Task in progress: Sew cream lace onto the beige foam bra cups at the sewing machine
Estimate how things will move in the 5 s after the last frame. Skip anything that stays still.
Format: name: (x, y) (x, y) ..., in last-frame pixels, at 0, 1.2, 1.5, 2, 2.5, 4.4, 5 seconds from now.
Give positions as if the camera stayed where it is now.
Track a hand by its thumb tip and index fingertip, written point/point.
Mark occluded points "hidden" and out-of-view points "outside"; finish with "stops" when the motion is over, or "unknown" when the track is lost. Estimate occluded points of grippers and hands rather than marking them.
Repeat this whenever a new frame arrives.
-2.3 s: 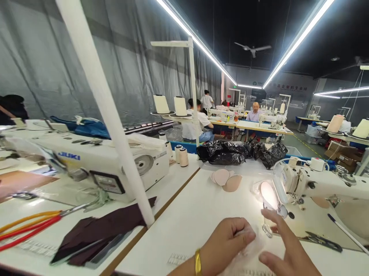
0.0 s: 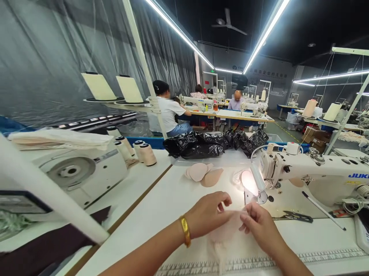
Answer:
cream lace bra cup piece: (228, 232) (249, 211) (252, 213) (252, 213) (257, 208) (242, 239) (244, 237)
left hand: (232, 215)/(233, 207) (245, 209)/(242, 217) (247, 210)/(248, 215) (249, 211)/(251, 214) (255, 201)/(254, 205) (232, 214)/(236, 219) (240, 213)/(245, 218)
right hand: (239, 214)/(243, 220) (264, 210)/(253, 215) (264, 213)/(255, 217) (263, 212)/(255, 214) (266, 204)/(260, 207) (259, 238)/(259, 223) (257, 233)/(260, 216)

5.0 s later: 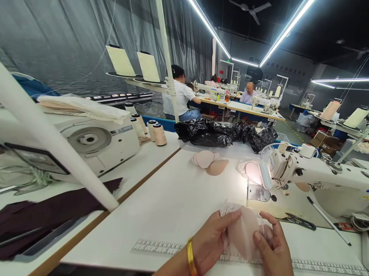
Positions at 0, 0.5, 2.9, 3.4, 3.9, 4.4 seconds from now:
cream lace bra cup piece: (243, 232) (253, 227) (258, 211) (262, 209) (266, 205) (263, 204)
left hand: (244, 208)/(247, 213) (250, 258)/(258, 248) unknown
right hand: (257, 231)/(260, 214) (260, 239)/(262, 213) (269, 212)/(261, 217) (274, 205)/(264, 206) (277, 198)/(270, 198) (276, 199)/(269, 197)

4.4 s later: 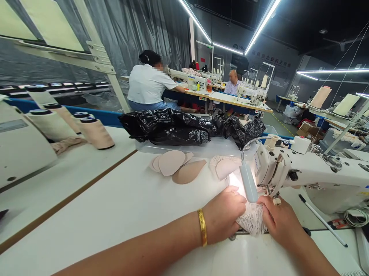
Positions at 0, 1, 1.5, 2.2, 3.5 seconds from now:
cream lace bra cup piece: (250, 215) (250, 212) (252, 212) (250, 211) (240, 192)
left hand: (242, 220)/(237, 221) (233, 211)/(234, 219) (233, 211)/(235, 218) (235, 214)/(236, 219) (228, 226)/(218, 217)
right hand: (267, 206)/(258, 205) (265, 210)/(252, 207) (265, 203)/(258, 201) (265, 205)/(258, 204) (259, 212)/(251, 211)

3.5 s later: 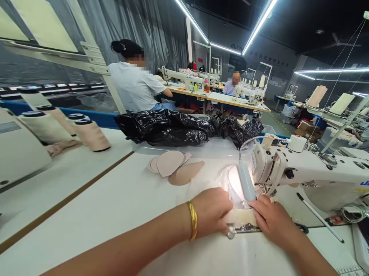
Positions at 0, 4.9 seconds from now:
left hand: (226, 226)/(216, 217) outside/(35, 234)

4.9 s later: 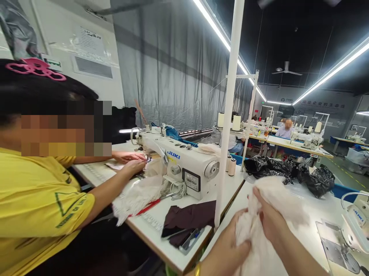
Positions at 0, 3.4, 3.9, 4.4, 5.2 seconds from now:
bundle of cream lace fabric: (266, 226) (241, 203) stops
black plastic bag of foam cups: (268, 170) (293, 180) (301, 178) (298, 181) (307, 182)
stack of beige foam bra cups: hidden (278, 225) (284, 226) (292, 227) (305, 244)
left hand: (246, 243)/(248, 209) (290, 156)/(287, 155) (298, 153)/(288, 146) (295, 159)/(292, 151) (299, 249)/(299, 235)

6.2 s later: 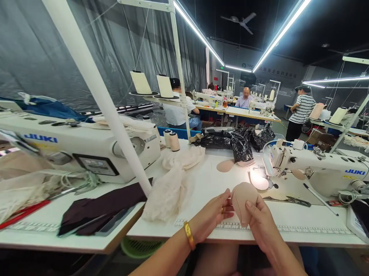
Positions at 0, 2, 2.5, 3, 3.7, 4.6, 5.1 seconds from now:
stack of beige foam bra cups: (244, 202) (259, 198) hidden hidden (261, 189) stops
beige foam bra cup: hidden hidden (250, 166) (248, 177) (246, 191) (254, 206) (254, 206)
left hand: (232, 190)/(238, 199) (228, 177)/(229, 172) (240, 158)/(247, 154) (247, 170)/(246, 172) (239, 192)/(239, 195) (232, 180)/(239, 175) (252, 168)/(251, 165)
right hand: (247, 200)/(243, 191) (267, 199)/(263, 197) unknown

